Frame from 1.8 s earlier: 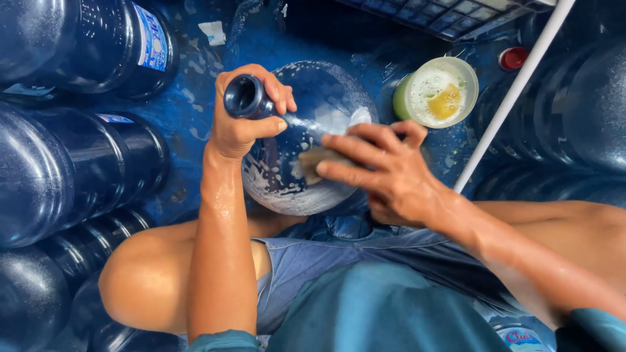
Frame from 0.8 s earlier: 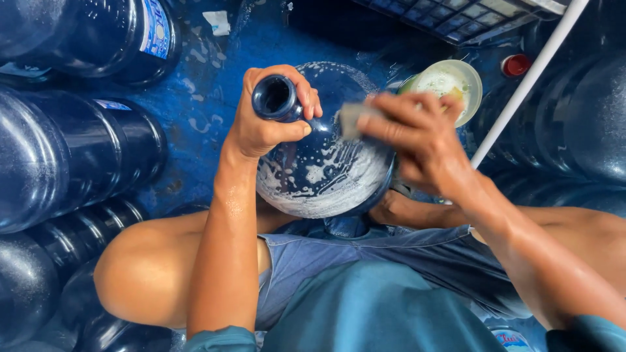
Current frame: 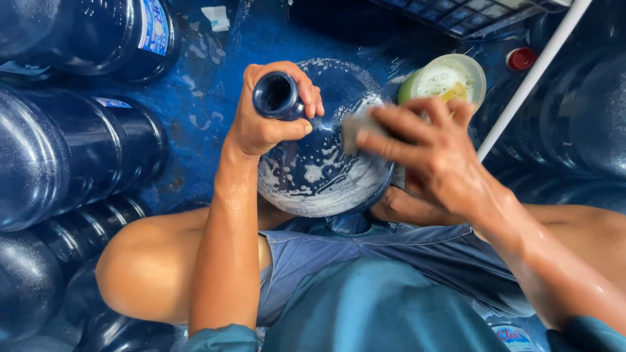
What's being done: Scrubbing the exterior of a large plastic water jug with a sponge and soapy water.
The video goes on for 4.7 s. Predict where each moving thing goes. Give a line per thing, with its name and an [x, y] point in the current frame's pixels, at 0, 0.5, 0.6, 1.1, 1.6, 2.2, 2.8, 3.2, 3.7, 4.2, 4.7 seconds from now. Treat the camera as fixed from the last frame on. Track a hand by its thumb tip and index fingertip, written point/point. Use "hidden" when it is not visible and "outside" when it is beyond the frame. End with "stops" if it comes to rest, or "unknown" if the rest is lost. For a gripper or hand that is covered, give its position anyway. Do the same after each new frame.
large blue plastic water jug: [324, 137] [319, 135] [322, 138] [328, 124] [309, 106] [298, 106] [299, 107] [302, 107] [299, 107] [298, 105] [300, 110]
gray-brown scrubbing sponge: [362, 133] [359, 122] [420, 76] [438, 98] [334, 131] [354, 90] [311, 168] [303, 173] [328, 156] [335, 128] [351, 88]
left hand: [308, 126]/[305, 103] [300, 124]/[295, 102] [305, 128]/[302, 106] [292, 129]/[300, 75] [246, 50]/[210, 31] [237, 55]/[212, 41] [221, 56]/[207, 47] [217, 53]/[205, 46] [216, 57]/[207, 51] [205, 58]/[195, 54] [228, 59]/[215, 52]
right hand: [377, 189]/[357, 141] [392, 161]/[361, 125] [446, 98]/[414, 75] [444, 111]/[429, 96] [344, 157]/[329, 132] [362, 122]/[351, 86] [320, 176]/[305, 170] [311, 189]/[295, 180] [327, 152]/[321, 158] [340, 142]/[330, 133] [362, 119]/[350, 88]

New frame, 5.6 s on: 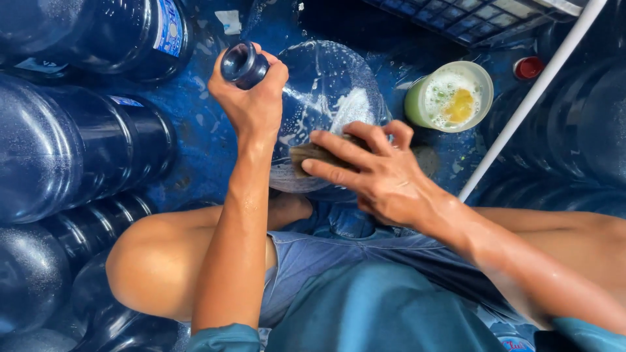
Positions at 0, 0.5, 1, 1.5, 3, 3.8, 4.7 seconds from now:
gray-brown scrubbing sponge: [315, 160] [369, 78] [349, 148] [373, 119] [354, 81] [334, 128] [337, 139]
left hand: [277, 62]/[262, 55] [275, 62]/[263, 55] [270, 60]/[258, 49] [252, 60]/[240, 51] [293, 70]/[283, 60] [309, 72]/[291, 61] [309, 82]/[296, 67]
right hand: [358, 190]/[312, 161] [392, 108]/[368, 70] [358, 166]/[343, 151] [377, 144]/[372, 121] [391, 121]/[349, 78] [373, 187]/[327, 131] [371, 193]/[334, 140]

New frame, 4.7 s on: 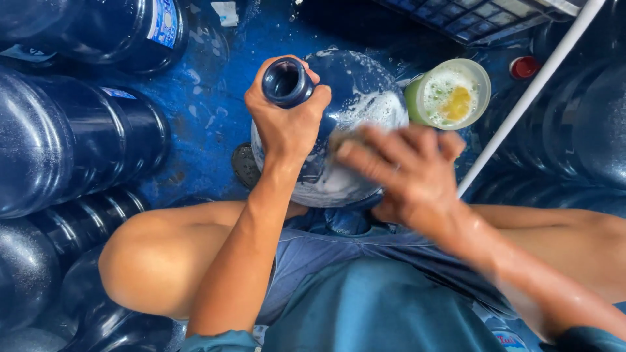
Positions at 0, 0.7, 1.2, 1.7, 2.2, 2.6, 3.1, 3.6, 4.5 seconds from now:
large blue plastic water jug: [329, 128] [338, 133] [332, 113] [323, 111] [318, 114] [323, 116] [330, 120] stops
gray-brown scrubbing sponge: [346, 147] [358, 151] [402, 113] [336, 176] [372, 155] [384, 124] [380, 90] [334, 168] [352, 125]
left hand: [319, 87]/[306, 71] [322, 131]/[315, 107] [306, 72]/[284, 52] [273, 62]/[252, 47] [270, 63]/[251, 46] [273, 66]/[256, 49] [294, 69]/[282, 55] [296, 72]/[285, 54] [296, 75]/[283, 63]
right hand: [379, 202]/[344, 149] [385, 200]/[357, 152] [401, 150]/[401, 115] [341, 205]/[328, 180] [368, 173]/[370, 157] [384, 155]/[383, 125] [387, 119]/[376, 91] [352, 195]/[331, 168] [376, 173]/[353, 128]

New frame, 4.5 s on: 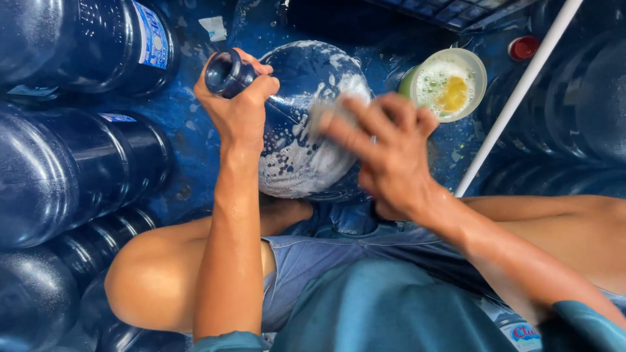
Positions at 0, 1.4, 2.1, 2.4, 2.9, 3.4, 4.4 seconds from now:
gray-brown scrubbing sponge: [327, 119] [354, 140] [354, 132] [447, 81] [395, 81] [324, 142] [349, 165]
left hand: [269, 77]/[253, 67] [255, 86]/[232, 67] [272, 108]/[244, 87] [271, 122]/[260, 94] [273, 66]/[247, 52] [264, 86]/[250, 70] [255, 87]/[236, 71]
right hand: [358, 164]/[326, 121] [369, 157]/[344, 144] [378, 174]/[347, 142] [459, 101]/[448, 78] [415, 110]/[408, 72] [359, 181]/[319, 139] [360, 185]/[344, 168]

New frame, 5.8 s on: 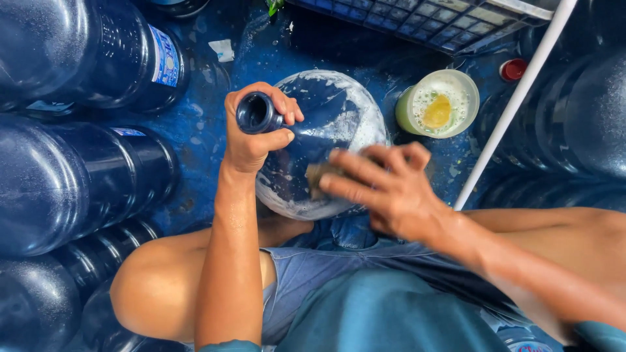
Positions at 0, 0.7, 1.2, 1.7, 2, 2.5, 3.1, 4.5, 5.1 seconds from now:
large blue plastic water jug: [319, 144] [310, 135] [310, 133] [310, 136] [318, 138] [318, 141] [328, 151] [333, 130] [333, 113]
gray-brown scrubbing sponge: [324, 180] [356, 173] [365, 124] [328, 188] [332, 164] [345, 140] [303, 83] [364, 118] [368, 119]
left hand: [297, 133]/[282, 119] [274, 98]/[254, 81] [268, 90]/[255, 80] [266, 97]/[246, 86] [304, 126]/[285, 110] [311, 136]/[293, 124] [334, 150]/[332, 95] [338, 123]/[328, 89] [324, 100]/[287, 78]
right hand: [371, 190]/[322, 179] [362, 194]/[350, 176] [368, 164]/[363, 127] [341, 207]/[321, 193] [371, 194]/[328, 170] [389, 172]/[345, 138] [343, 110]/[296, 84] [374, 179]/[363, 120] [400, 161]/[370, 122]

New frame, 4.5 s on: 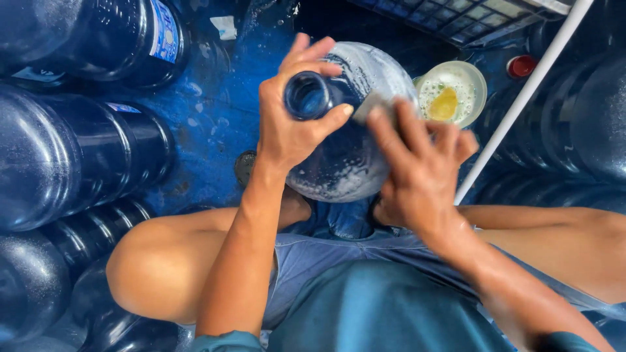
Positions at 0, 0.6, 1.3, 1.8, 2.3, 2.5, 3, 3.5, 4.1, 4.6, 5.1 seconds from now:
large blue plastic water jug: [342, 121] [344, 103] [314, 118] [322, 121] [320, 95] [319, 96] [307, 103] [316, 113] [311, 110] [298, 128] [309, 113]
gray-brown scrubbing sponge: [375, 110] [378, 111] [375, 105] [380, 103] [333, 171] [384, 99] [404, 71] [431, 96] [434, 87] [395, 96] [353, 114]
left hand: [347, 114]/[339, 77] [335, 89]/[297, 62] [324, 70]/[301, 74] [347, 119]/[343, 95] [313, 63]/[287, 63] [309, 70]/[287, 69] [278, 86]/[257, 77] [248, 101]/[207, 51] [245, 117]/[214, 86] [219, 88]/[195, 87] [224, 101]/[200, 92]
right hand: [381, 174]/[374, 112] [407, 156]/[381, 115] [393, 149]/[374, 107] [397, 150]/[374, 107] [342, 191]/[321, 167] [391, 145]/[382, 97] [416, 116]/[396, 72] [425, 121]/[425, 94] [438, 104]/[436, 86] [404, 120]/[401, 101] [340, 142]/[353, 107]

